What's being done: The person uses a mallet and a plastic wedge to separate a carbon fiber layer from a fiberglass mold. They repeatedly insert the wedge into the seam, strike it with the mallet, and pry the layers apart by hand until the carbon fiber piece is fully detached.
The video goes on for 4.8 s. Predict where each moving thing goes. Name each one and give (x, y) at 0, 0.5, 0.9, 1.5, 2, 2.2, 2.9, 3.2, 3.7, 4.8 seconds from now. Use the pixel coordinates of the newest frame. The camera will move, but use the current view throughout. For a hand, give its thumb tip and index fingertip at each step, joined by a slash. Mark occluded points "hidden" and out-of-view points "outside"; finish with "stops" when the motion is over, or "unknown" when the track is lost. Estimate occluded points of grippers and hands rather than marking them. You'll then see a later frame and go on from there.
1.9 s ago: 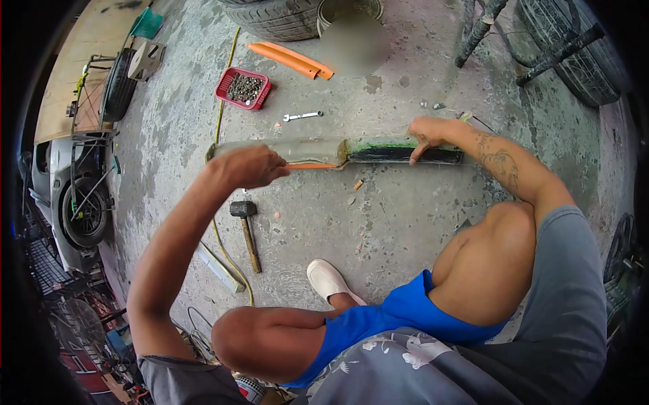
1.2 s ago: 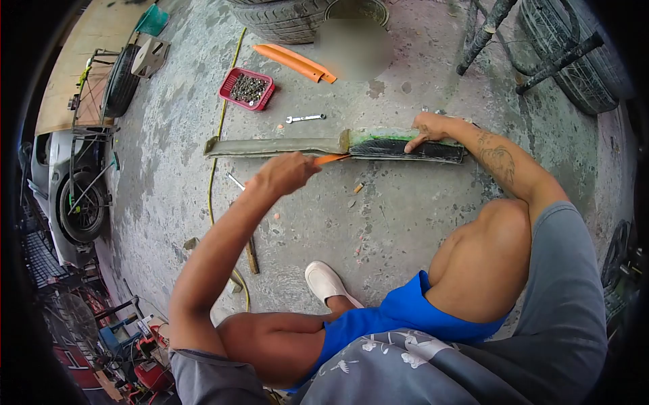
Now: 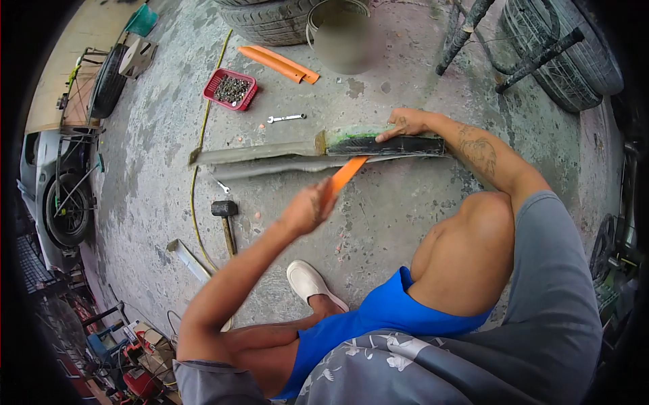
long fiberglass mold with carbon fiber layer: (320, 145) (322, 148) (321, 150) (317, 138) (321, 145) (312, 146) (317, 148) (316, 148) (312, 143) (292, 167)
orange plastic wedge: (337, 182) (344, 176) (379, 178) (361, 226) (290, 254) stops
long pale gray flange strip: (309, 164) (302, 163) (313, 176) (313, 186) (313, 186) (306, 182) (268, 227) (206, 243) (178, 247) (171, 250)
left hand: (335, 195)/(328, 175) (345, 185)/(338, 175) (385, 184)/(377, 182) (346, 241)/(348, 218) (261, 214)/(259, 191) (267, 196)/(269, 183) (240, 230)/(239, 229) (178, 286)/(181, 296) (173, 264)/(179, 271) (294, 172)/(303, 183)
right hand: (380, 142)/(402, 135) (380, 143)/(400, 137) (377, 148)/(401, 143) (373, 127)/(402, 130) (375, 137)/(399, 129) (372, 139)/(400, 130) (373, 132)/(389, 151) (374, 136)/(389, 154) (371, 132)/(380, 151) (331, 168)/(341, 154)

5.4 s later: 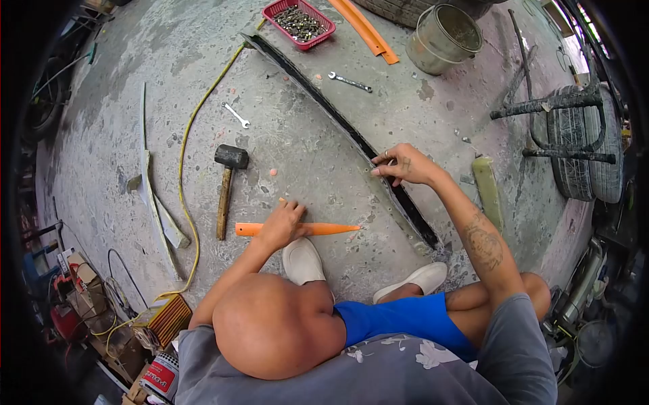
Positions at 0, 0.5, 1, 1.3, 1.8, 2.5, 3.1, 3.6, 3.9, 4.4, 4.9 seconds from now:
long fiberglass mold with carbon fiber layer: (355, 137) (344, 135) (364, 134) (380, 134) (371, 130) (345, 121) (345, 121) (354, 119) stops
orange plastic wedge: (299, 229) (297, 229) (286, 199) (285, 162) (280, 149) (265, 171) (229, 161) (157, 135) (158, 139) (155, 149) (152, 151)
left hand: (308, 224)/(303, 212) (298, 231)/(293, 220) (288, 206)/(287, 190) (285, 172)/(283, 149) (282, 158)/(283, 134) (273, 176)/(277, 150) (139, 182)/(174, 149) (137, 135)/(144, 134) (140, 136)/(146, 135) (138, 147)/(144, 147) (139, 145)/(145, 143)
right hand: (374, 170)/(376, 159) (368, 175)/(373, 167) (388, 162)/(391, 151) (418, 173)/(418, 158) (418, 185)/(417, 168) (321, 158)/(310, 131) (270, 145)/(265, 127) (258, 80)/(268, 71) (260, 76)/(267, 74) (255, 83)/(263, 81) (260, 83)/(266, 79)

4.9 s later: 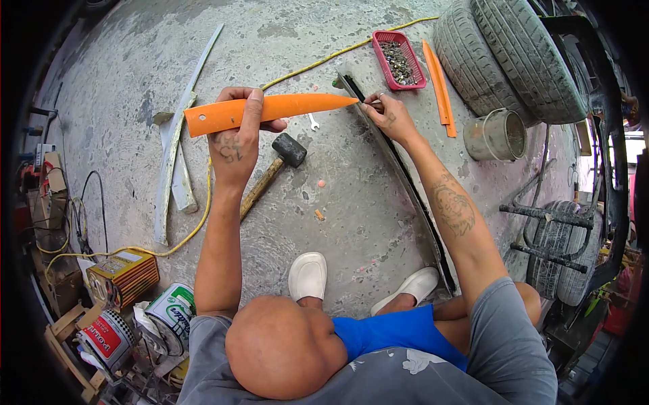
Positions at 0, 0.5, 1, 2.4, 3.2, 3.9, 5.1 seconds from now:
long fiberglass mold with carbon fiber layer: (408, 174) (408, 174) (407, 175) (415, 170) (405, 159) (411, 161) (411, 162)
orange plastic wedge: (270, 107) (272, 108) (298, 157) (361, 201) (361, 201) (361, 201) (348, 197)
black rubber mallet with wooden handle: (273, 171) (273, 171) (273, 171) (339, 148) (357, 100) (357, 107) (293, 166)
left hand: (259, 89)/(259, 92) (263, 89)/(262, 92) (270, 138)/(275, 145) (355, 146)/(352, 149) (361, 114)/(349, 117) (358, 117)/(348, 121) (325, 215)/(320, 209)
right hand: (365, 103)/(368, 101) (369, 112)/(370, 106) (369, 113)/(372, 107) (398, 150)/(395, 129) (390, 143)/(391, 128) (392, 142)/(393, 128) (382, 147)/(387, 129)

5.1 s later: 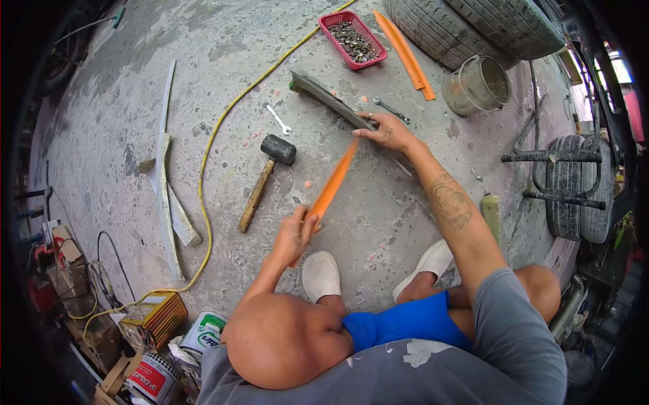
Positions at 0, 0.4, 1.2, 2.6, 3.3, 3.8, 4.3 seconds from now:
long fiberglass mold with carbon fiber layer: (387, 140) (386, 140) (387, 140) (394, 153) (382, 145) stops
orange plastic wedge: (327, 194) (308, 187) (301, 177) (276, 159) (327, 138) (274, 130) (274, 157)
left hand: (316, 215)/(311, 210) (308, 198)/(303, 174) (299, 187)/(293, 160) (277, 162)/(276, 139) (301, 156)/(293, 136) (172, 147)/(173, 137) (267, 191)/(253, 199)
right hand: (355, 132)/(356, 112) (355, 126)/(357, 110) (354, 127)/(355, 110) (362, 147)/(352, 114) (315, 128)/(294, 126) (312, 139)/(306, 130) (311, 147)/(303, 137)

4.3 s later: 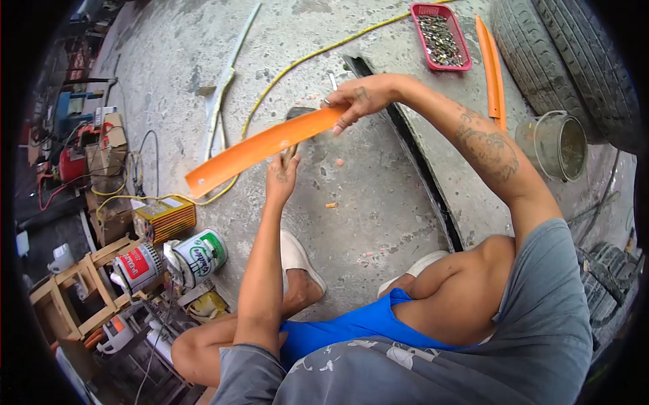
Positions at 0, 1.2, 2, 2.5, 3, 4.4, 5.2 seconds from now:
orange plastic wedge: (272, 141) (272, 124) (277, 90) (285, 53) (292, 56) (301, 63) (307, 58)
black rubber mallet with wooden handle: (290, 144) (177, 265) (166, 194) (155, 133) (166, 112) (177, 86) (178, 83)
left hand: (297, 154)/(283, 155) (186, 263)/(174, 242) (176, 191)/(180, 180) (167, 123)/(161, 111) (176, 113)/(172, 96) (189, 94)/(184, 81) (192, 86)/(190, 69)
right hand: (334, 135)/(338, 121) (337, 127)/(346, 113) (341, 112)/(352, 107) (346, 104)/(347, 92) (351, 101)/(354, 92) (330, 90)/(333, 70) (335, 87)/(336, 62)

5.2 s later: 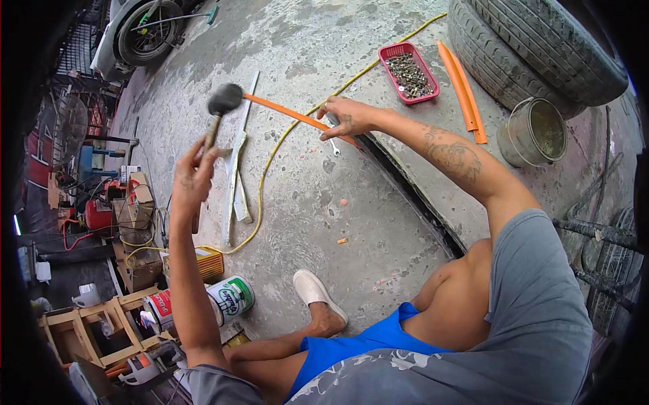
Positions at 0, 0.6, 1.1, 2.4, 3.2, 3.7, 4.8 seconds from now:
long fiberglass mold with carbon fiber layer: (408, 189) (408, 189) (408, 189) (407, 192) (420, 205) stops
orange plastic wedge: (302, 117) (304, 126) (308, 138) (335, 113) (340, 136) (343, 141) (357, 153)
black rubber mallet with wooden handle: (208, 144) (196, 135) (219, 159) (214, 192) (216, 125) (232, 132) (243, 139)
left hand: (216, 146)/(213, 135) (204, 140)/(203, 133) (223, 157)/(219, 148) (214, 198)/(226, 202) (214, 139)/(221, 140) (229, 141)/(231, 152) (247, 142)/(252, 154)
right hand: (322, 138)/(322, 117) (326, 144)/(328, 127) (332, 156)/(331, 138) (407, 201)/(413, 178) (406, 195)/(414, 188) (405, 195)/(413, 183) (407, 203)/(415, 181)

